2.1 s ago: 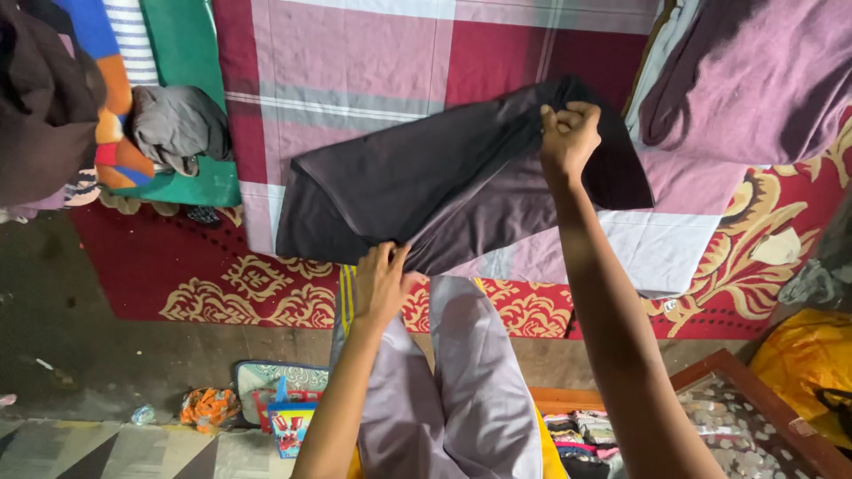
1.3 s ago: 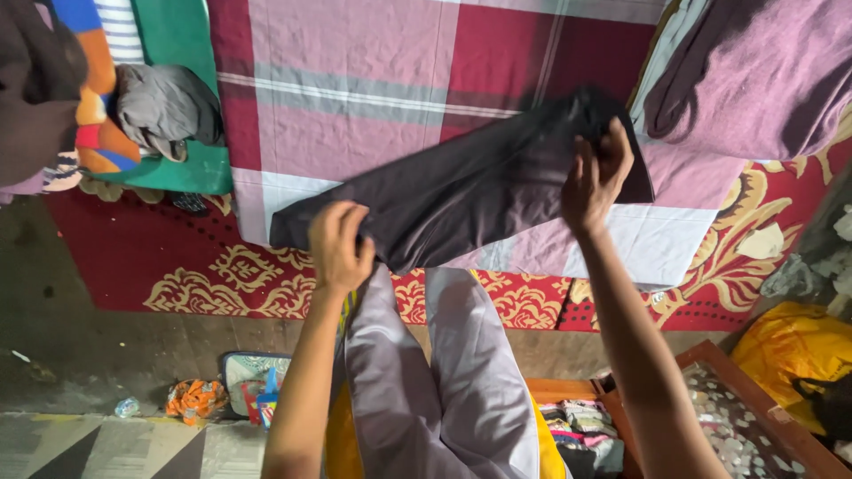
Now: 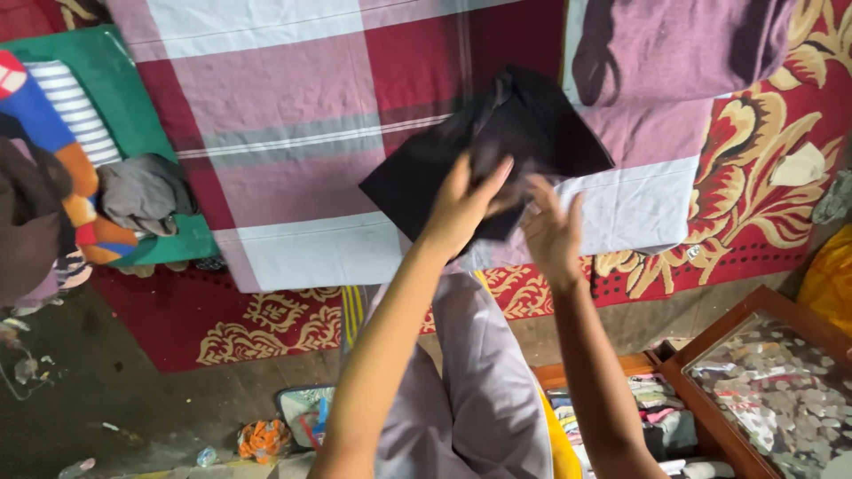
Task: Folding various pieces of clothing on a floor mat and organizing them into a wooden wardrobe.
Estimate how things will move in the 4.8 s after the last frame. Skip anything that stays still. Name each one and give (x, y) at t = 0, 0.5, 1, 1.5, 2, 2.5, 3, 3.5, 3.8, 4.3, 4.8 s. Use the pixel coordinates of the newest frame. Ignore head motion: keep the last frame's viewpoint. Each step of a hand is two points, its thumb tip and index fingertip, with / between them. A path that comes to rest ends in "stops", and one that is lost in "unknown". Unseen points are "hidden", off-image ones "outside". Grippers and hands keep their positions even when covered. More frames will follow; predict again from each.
dark purple-grey garment: (490, 153) (511, 146) (512, 158) (466, 182) (437, 190) (503, 214) (624, 215) (642, 200) stops
left hand: (506, 168)/(499, 152) (490, 115)/(464, 84) (517, 102)/(513, 55) (397, 171)/(413, 174) (419, 201)/(372, 194) (503, 244)/(489, 219) (549, 217)/(571, 180) (239, 327)/(217, 306) outside outside outside
right hand: (579, 192)/(530, 176) (565, 163)/(575, 154) (554, 152)/(592, 131) (452, 259)/(432, 238) (473, 196)/(491, 168) (527, 238)/(517, 211) (601, 231)/(600, 226) (522, 229)/(516, 228) (326, 228)/(323, 219) (16, 363)/(34, 345) outside

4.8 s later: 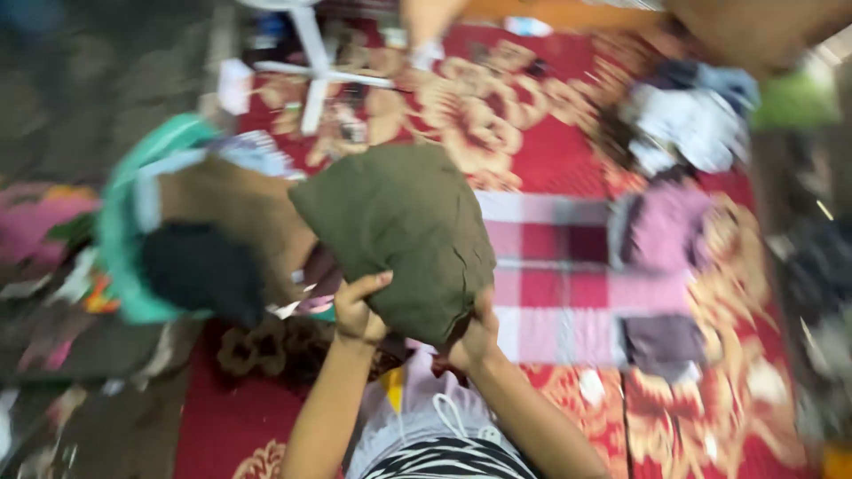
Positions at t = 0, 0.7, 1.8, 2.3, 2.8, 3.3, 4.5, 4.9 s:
olive green folded garment: (399, 237) (653, 295) outside outside outside outside outside outside
left hand: (385, 278)/(385, 234) (625, 304)/(624, 282) outside/(835, 345) outside/(842, 336) outside outside outside outside
right hand: (483, 306)/(428, 273) (700, 321)/(682, 290) outside outside outside outside outside outside

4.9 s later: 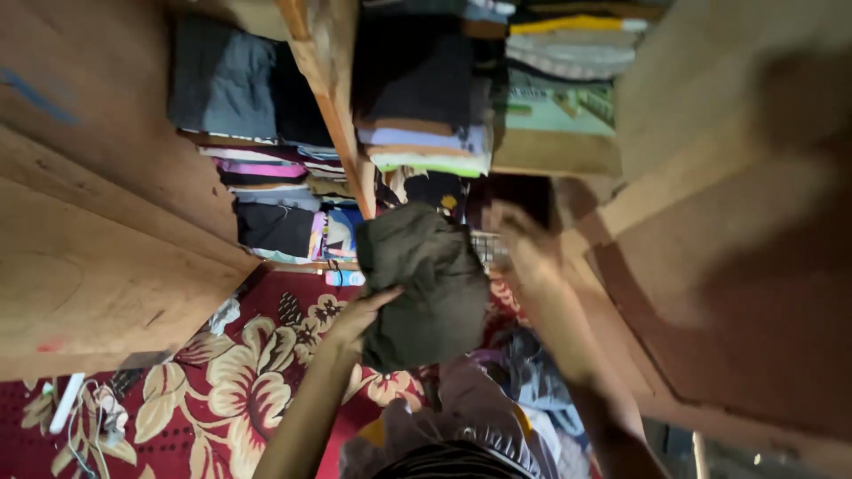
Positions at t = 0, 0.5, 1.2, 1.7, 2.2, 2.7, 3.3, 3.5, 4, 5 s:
olive green folded garment: (422, 286) (387, 259) (428, 79) (427, 77) (443, 85) (443, 109) (428, 139) (428, 139) (428, 139) (424, 67)
folded black and brown clothes: (413, 77) (406, 72) (635, 74) (600, 129) (598, 160) (578, 182) (502, 31) (428, 83) (438, 77) (459, 9)
folded lavender and peach clothes: (419, 141) (419, 141) (419, 141) (419, 141) (419, 141) (419, 141) (419, 141) (419, 141) (419, 141) (411, 96)
left hand: (400, 288)/(403, 275) (365, 269)/(364, 253) (415, 66)/(404, 41) (390, 71)/(374, 45) (401, 66)/(388, 12) (469, 87)/(441, 46) (401, 205)/(397, 194) (399, 180)/(393, 171) (392, 167)/(381, 163) (446, 147)/(432, 119)
right hand: (495, 221)/(491, 205) (439, 53)/(439, 72) (608, 130)/(638, 95) (592, 165)/(613, 129) (622, 160)/(625, 138) (593, 201)/(605, 170) (529, 27)/(523, 3) (453, 80)/(456, 80) (419, 154)/(389, 132) (431, 84)/(429, 53)

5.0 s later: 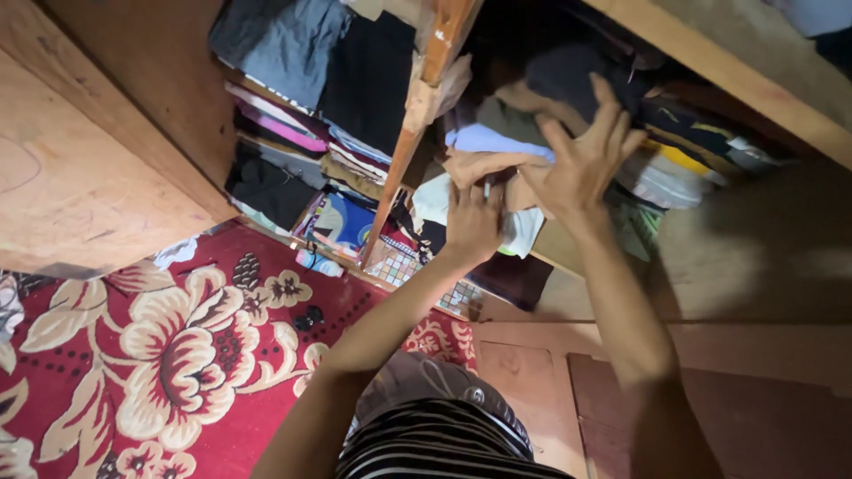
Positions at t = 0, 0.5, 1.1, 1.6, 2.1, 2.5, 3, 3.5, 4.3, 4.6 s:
olive green folded garment: (510, 120) (554, 108) (530, 161) (484, 184) (447, 203) (476, 215) (474, 209) hidden hidden hidden
folded black and brown clothes: (572, 82) (640, 76) (630, 105) (570, 133) (521, 140) (517, 136) (507, 127) (518, 104) (510, 126) (513, 121)
folded lavender and peach clothes: (495, 153) (537, 142) (510, 178) (449, 163) (474, 198) (493, 225) (492, 217) (491, 210) stops
left hand: (503, 213)/(500, 178) (519, 205)/(494, 158) (493, 128)/(511, 137) (483, 124)/(522, 115) (440, 161)/(452, 158) (444, 166)/(457, 180) (449, 153)/(441, 177) (543, 107)/(545, 83) (497, 219)/(498, 180) (477, 275)/(469, 231)
right hand: (526, 156)/(541, 128) (575, 132)/(612, 110) (562, 176)/(582, 150) (496, 203)/(534, 176) (472, 205)/(474, 191) (572, 176)/(539, 173) (537, 163)/(528, 155) (513, 119)/(532, 102) (552, 175)/(555, 160) (591, 91)/(621, 47)

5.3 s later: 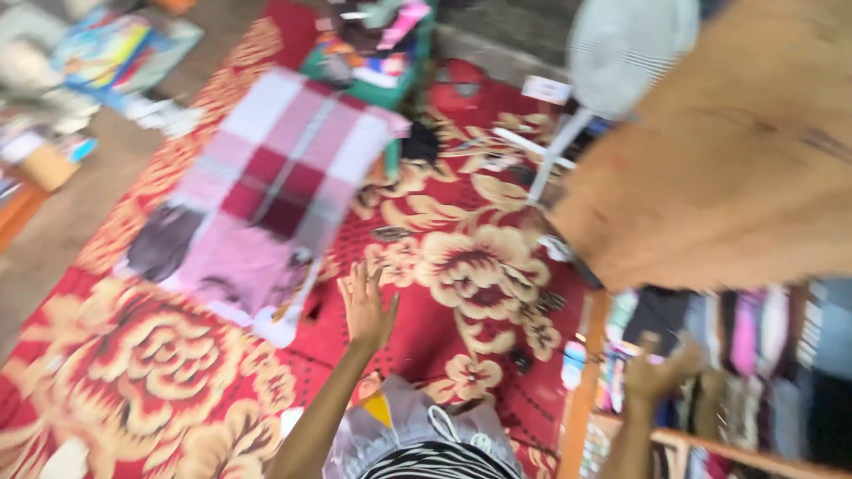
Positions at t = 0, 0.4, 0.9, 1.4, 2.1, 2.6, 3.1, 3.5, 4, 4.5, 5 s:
left hand: (398, 295)/(377, 266) (286, 307)/(267, 292) (189, 258)/(196, 244) outside outside (61, 18)/(77, 25) outside outside outside outside outside
right hand: (649, 331)/(687, 331) (388, 221)/(401, 195) (269, 166)/(280, 146) (157, 202)/(176, 183) (122, 143)/(150, 144) (108, 54)/(128, 53) (153, 16)/(172, 23) outside outside outside outside

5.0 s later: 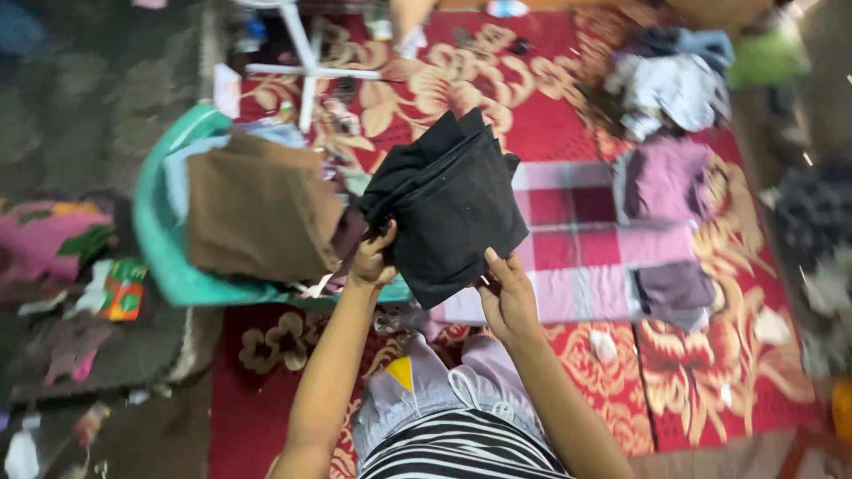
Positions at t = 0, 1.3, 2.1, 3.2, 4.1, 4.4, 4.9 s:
black folded garment: (446, 213) (594, 237) (645, 267) (670, 276) (646, 285) (618, 294) (672, 283)
left hand: (392, 221)/(394, 202) (599, 245)/(598, 234) (623, 259)/(632, 256) (660, 270)/(657, 259) (643, 288)/(626, 259) (642, 278)/(623, 264) (680, 286)/(707, 257)
right hand: (493, 253)/(489, 242) (709, 257)/(712, 247) (763, 246)/(676, 211) (728, 227)/(758, 183) (685, 258)/(670, 246) (657, 283)/(638, 284) (705, 284)/(741, 229)

